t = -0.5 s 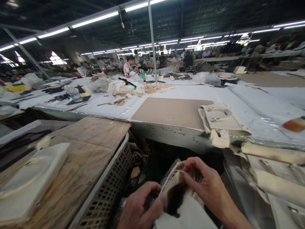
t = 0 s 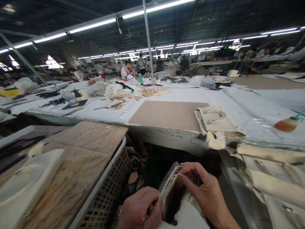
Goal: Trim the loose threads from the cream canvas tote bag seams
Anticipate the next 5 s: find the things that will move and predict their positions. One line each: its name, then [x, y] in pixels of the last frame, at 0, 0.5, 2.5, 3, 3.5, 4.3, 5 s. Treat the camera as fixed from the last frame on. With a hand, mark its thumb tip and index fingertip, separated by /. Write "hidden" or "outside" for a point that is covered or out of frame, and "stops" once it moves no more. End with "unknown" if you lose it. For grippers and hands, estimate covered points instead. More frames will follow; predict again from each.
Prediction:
cream canvas tote bag: [179, 204] [180, 205] [177, 185] [178, 187] [179, 190] [183, 203] [181, 198]

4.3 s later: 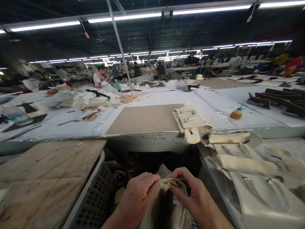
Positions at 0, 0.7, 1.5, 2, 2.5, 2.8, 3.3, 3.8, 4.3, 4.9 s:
left hand: [158, 182]/[162, 188] [155, 182]/[161, 188] [160, 184]/[161, 191] [161, 169]/[158, 178] [148, 188]/[147, 200] [137, 200]/[151, 180] [151, 189]/[154, 190] [154, 179]/[156, 183] [151, 189]/[154, 194] [163, 190]/[163, 196]
right hand: [175, 188]/[172, 184] [171, 184]/[173, 190] [170, 182]/[172, 190] [183, 169]/[177, 171] [177, 214]/[189, 224] [179, 214]/[179, 192] [180, 210]/[173, 192] [183, 202]/[176, 190] [179, 196]/[175, 191] [178, 198]/[176, 193]

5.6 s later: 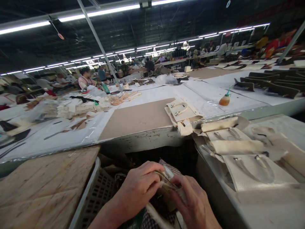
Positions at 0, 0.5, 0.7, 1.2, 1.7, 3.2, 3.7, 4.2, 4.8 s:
cream canvas tote bag: [165, 198] [166, 195] [164, 192] [161, 194] [161, 191] [161, 211] [153, 203] [154, 203] [156, 203]
left hand: [159, 180]/[158, 190] [160, 174]/[162, 177] [159, 173]/[159, 176] [157, 172]/[155, 179] [153, 170]/[154, 176] [156, 186]/[156, 182] [144, 191]/[147, 188] [145, 182]/[151, 185] [143, 185]/[151, 184]
right hand: [175, 189]/[172, 186] [175, 180]/[171, 178] [175, 180]/[170, 175] [168, 180]/[168, 184] [171, 177]/[169, 182] [170, 198]/[167, 202] [161, 187]/[154, 185] [162, 186]/[156, 184] [164, 187]/[157, 185]

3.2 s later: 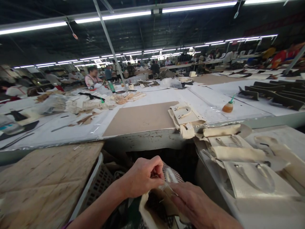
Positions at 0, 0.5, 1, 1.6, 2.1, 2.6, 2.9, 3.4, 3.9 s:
cream canvas tote bag: [163, 205] [156, 197] [157, 197] [158, 197] [156, 198] [157, 198] [158, 200] [159, 199] [158, 197]
left hand: [159, 182]/[160, 178] [147, 186]/[151, 183] [149, 177]/[154, 180] [147, 179]/[155, 179] [147, 179]/[152, 180] [146, 180]/[152, 184] [150, 177]/[156, 184] [150, 176]/[154, 181] [152, 175]/[154, 182]
right hand: [172, 194]/[168, 197] [163, 183]/[157, 181] [164, 182]/[158, 180] [166, 183]/[159, 182] [165, 181]/[159, 180] [164, 184]/[158, 182] [165, 181]/[159, 182] [167, 180]/[160, 171] [166, 178]/[159, 172]

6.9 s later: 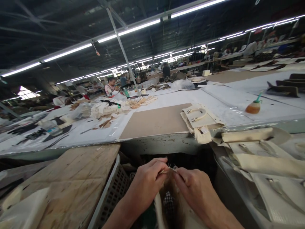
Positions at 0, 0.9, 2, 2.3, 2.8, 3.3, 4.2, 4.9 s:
cream canvas tote bag: [173, 202] [169, 199] [168, 198] [168, 198] [167, 198] [167, 201] [167, 202] [168, 207]
left hand: [163, 175]/[168, 179] [160, 178]/[164, 182] [162, 175]/[166, 182] [160, 175]/[163, 181] [164, 176]/[160, 176] [163, 183]/[163, 184] [160, 181]/[163, 190] [158, 193]/[162, 194]
right hand: [176, 173]/[178, 185] [174, 176]/[170, 176] [172, 174]/[167, 177] [172, 175]/[167, 178] [174, 177]/[174, 176] [172, 177]/[175, 176] [166, 178]/[167, 190] [167, 181]/[170, 196]

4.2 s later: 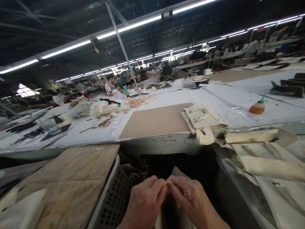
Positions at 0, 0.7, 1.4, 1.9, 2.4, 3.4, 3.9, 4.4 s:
cream canvas tote bag: [170, 210] [172, 216] [171, 195] [173, 209] [176, 228] [169, 224] [179, 225] [183, 219]
left hand: [162, 186]/[165, 195] [160, 199]/[165, 200] [161, 189]/[161, 198] unknown
right hand: [169, 184]/[169, 196] [170, 187]/[174, 203] [173, 190]/[167, 192] unknown

